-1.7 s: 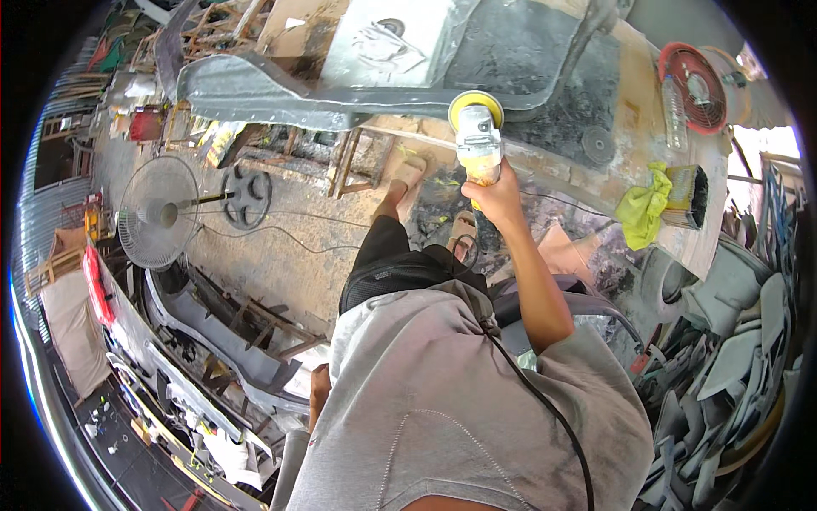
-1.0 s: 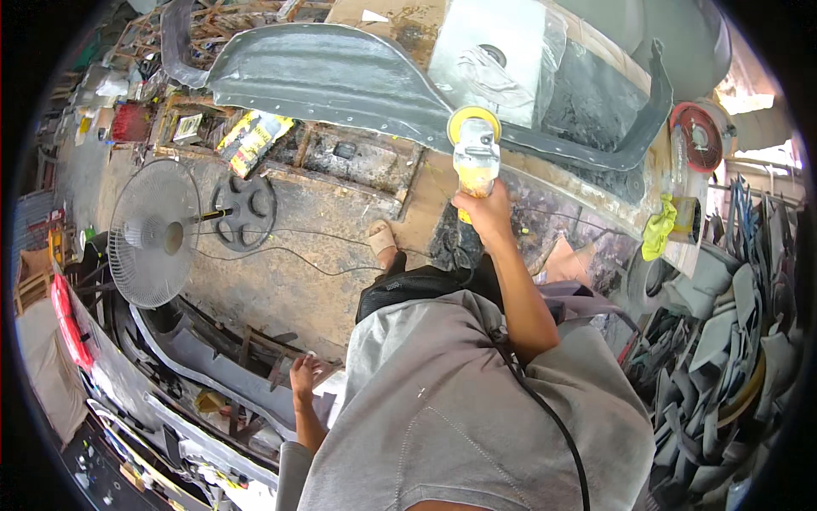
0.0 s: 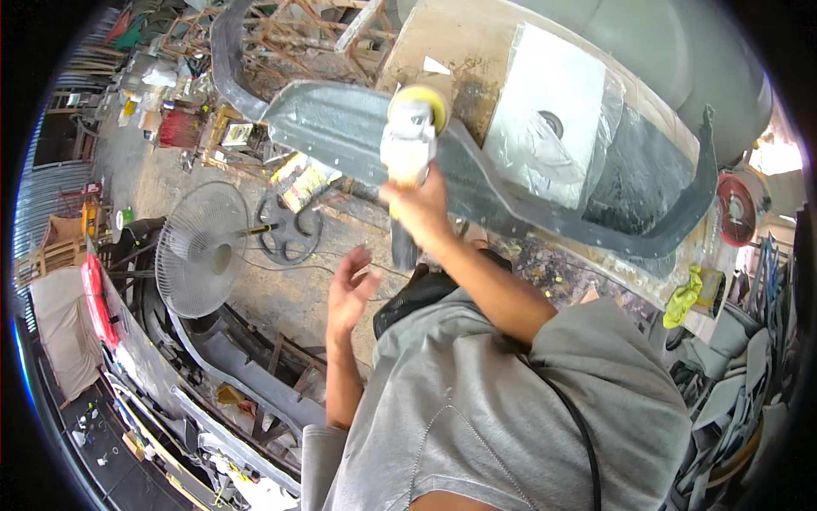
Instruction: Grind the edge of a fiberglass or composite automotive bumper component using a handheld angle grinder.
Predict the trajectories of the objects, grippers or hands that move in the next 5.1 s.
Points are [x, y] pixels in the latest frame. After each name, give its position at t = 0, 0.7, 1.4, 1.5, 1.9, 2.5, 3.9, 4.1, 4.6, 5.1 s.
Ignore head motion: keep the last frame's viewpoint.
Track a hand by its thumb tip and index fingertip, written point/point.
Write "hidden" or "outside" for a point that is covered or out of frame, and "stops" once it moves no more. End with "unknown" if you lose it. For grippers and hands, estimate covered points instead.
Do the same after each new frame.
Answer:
yellow angle grinder: [408, 153] [400, 162] [300, 123] [322, 127] [433, 217] [475, 345] [295, 123] [291, 128] [272, 137] [300, 131]
left hand: [377, 275]/[367, 257] [393, 241]/[400, 210] [316, 187]/[323, 179] [327, 199]/[334, 190] [383, 278]/[395, 264] [380, 378]/[394, 362] [288, 132]/[309, 128] [286, 136]/[303, 130] [267, 141]/[284, 136] [297, 141]/[318, 140]
right hand: [385, 187]/[402, 163] [367, 181]/[386, 165] [283, 146]/[305, 129] [296, 148]/[319, 132] [394, 217]/[412, 213] [427, 363]/[463, 344] [283, 165]/[294, 146] [280, 166]/[289, 149] [266, 173]/[274, 158] [285, 165]/[294, 151]

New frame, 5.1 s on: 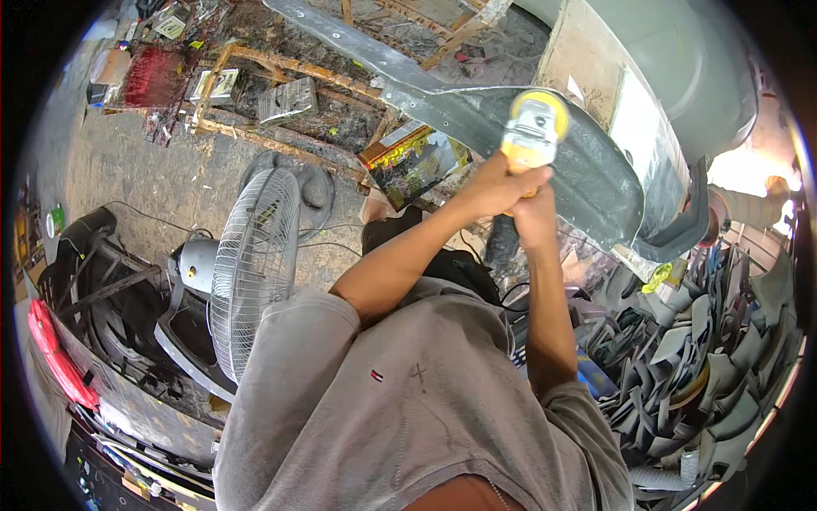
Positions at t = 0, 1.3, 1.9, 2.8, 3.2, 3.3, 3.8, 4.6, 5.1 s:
yellow angle grinder: [526, 151] [527, 378] [557, 420] [560, 297] [543, 297] [539, 296] [534, 292] stops
left hand: [547, 175]/[537, 166] [333, 236]/[337, 223] [495, 273]/[485, 272] [479, 305]/[474, 302] [457, 278]/[456, 273] [458, 274]/[458, 269] [469, 265]/[470, 263] stops
right hand: [499, 188]/[505, 169] [512, 393]/[523, 387] [543, 427]/[547, 424] [554, 313]/[554, 305] [530, 304]/[535, 299] [528, 304]/[534, 300] [521, 302]/[528, 297] stops

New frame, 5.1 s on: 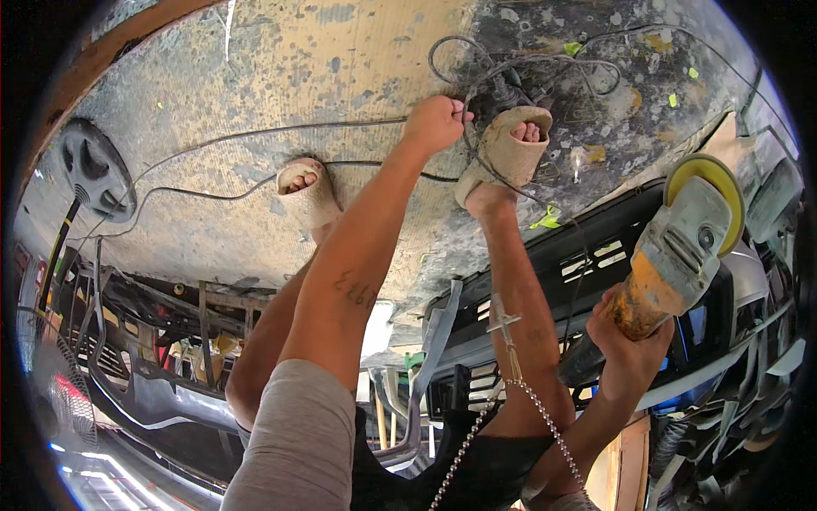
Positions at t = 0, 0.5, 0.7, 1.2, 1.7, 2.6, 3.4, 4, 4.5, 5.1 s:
yellow angle grinder: [664, 271] [657, 272] [648, 402] hidden hidden hidden hidden hidden hidden hidden
left hand: [462, 119]/[464, 121] [427, 141]/[418, 112] [248, 261]/[246, 229] [215, 408]/[216, 406] [153, 458]/[160, 456] [77, 439]/[82, 439] unknown
right hand: [595, 318]/[632, 285] [589, 329]/[624, 289] [562, 455]/[624, 419] unknown

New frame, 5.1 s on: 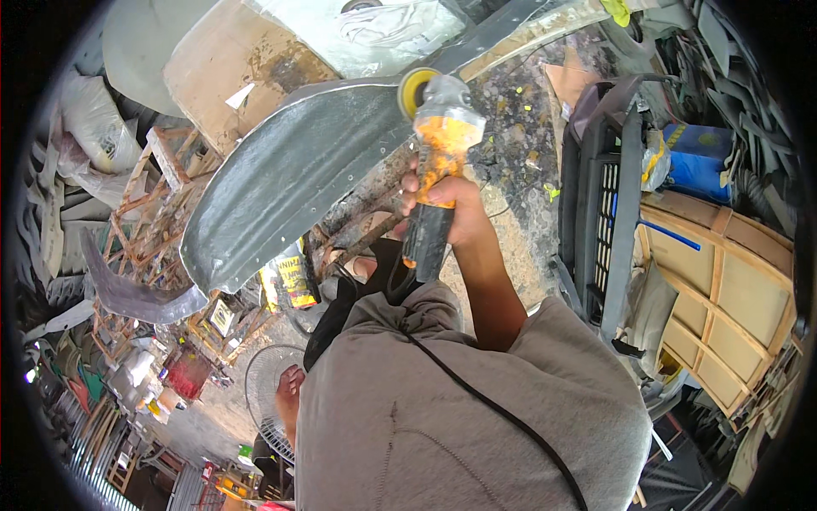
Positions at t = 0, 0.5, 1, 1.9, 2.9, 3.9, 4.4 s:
yellow angle grinder: [442, 153] [437, 154] [304, 202] [271, 282] [281, 296] [319, 271] [328, 269]
left hand: [296, 374]/[295, 366] [313, 381]/[315, 374] [329, 391]/[328, 382] [277, 375]/[283, 361] [273, 300]/[289, 285] [316, 275]/[324, 266] [330, 273]/[331, 264]
right hand: [435, 196]/[414, 165] [430, 201]/[413, 168] [320, 256]/[306, 230] [301, 303]/[285, 281] [306, 318]/[298, 291] [352, 296]/[341, 270] [365, 292]/[352, 267]

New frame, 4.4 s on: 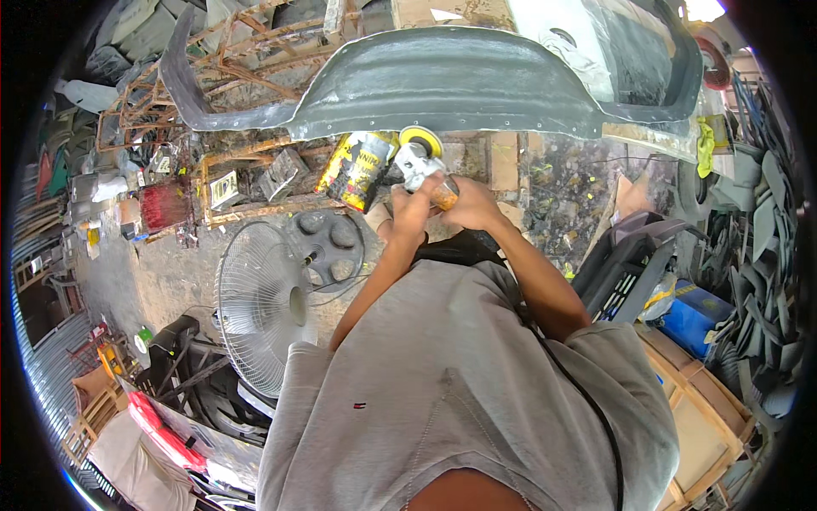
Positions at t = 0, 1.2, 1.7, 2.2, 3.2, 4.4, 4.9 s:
yellow angle grinder: [428, 176] [419, 174] [418, 172] [415, 171] [408, 173] [337, 175] [357, 173]
left hand: [440, 175]/[426, 178] [428, 176]/[422, 181] [428, 173]/[420, 174] [422, 173]/[413, 177] [416, 173]/[409, 179] [335, 165]/[347, 179] [355, 163]/[362, 176]
right hand: [446, 217]/[445, 191] [438, 217]/[438, 191] [436, 215]/[439, 193] [432, 215]/[433, 190] [427, 216]/[426, 191] [368, 205]/[366, 187] [383, 206]/[381, 185]

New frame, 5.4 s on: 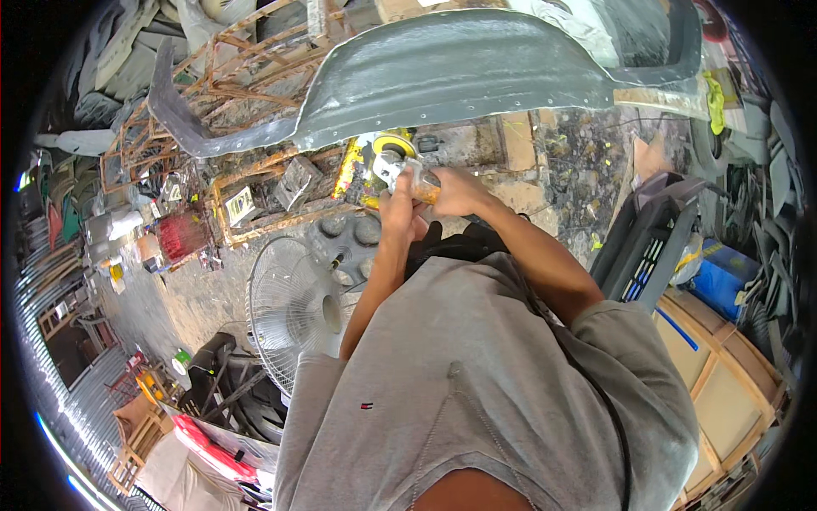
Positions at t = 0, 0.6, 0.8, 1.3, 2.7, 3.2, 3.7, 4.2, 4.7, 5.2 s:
yellow angle grinder: [406, 175] [463, 165] [489, 161] [536, 170] [444, 159] [437, 158] [487, 149] [512, 142] [540, 138] [573, 132]
left hand: [410, 169]/[413, 178] [472, 158]/[466, 167] [500, 156]/[490, 162] [553, 169]/[541, 174] [451, 189]/[444, 178] [445, 188]/[439, 180] [494, 175]/[477, 163] [525, 169]/[494, 164] [553, 165]/[517, 157] [583, 155]/[545, 145]
right hand: [441, 209]/[435, 186] [491, 204]/[487, 180] [511, 201]/[508, 180] [542, 215]/[551, 191] [435, 186]/[445, 168] [426, 185]/[437, 170] [464, 169]/[476, 157] [493, 157]/[498, 148] [518, 154]/[521, 146] [560, 140]/[555, 133]

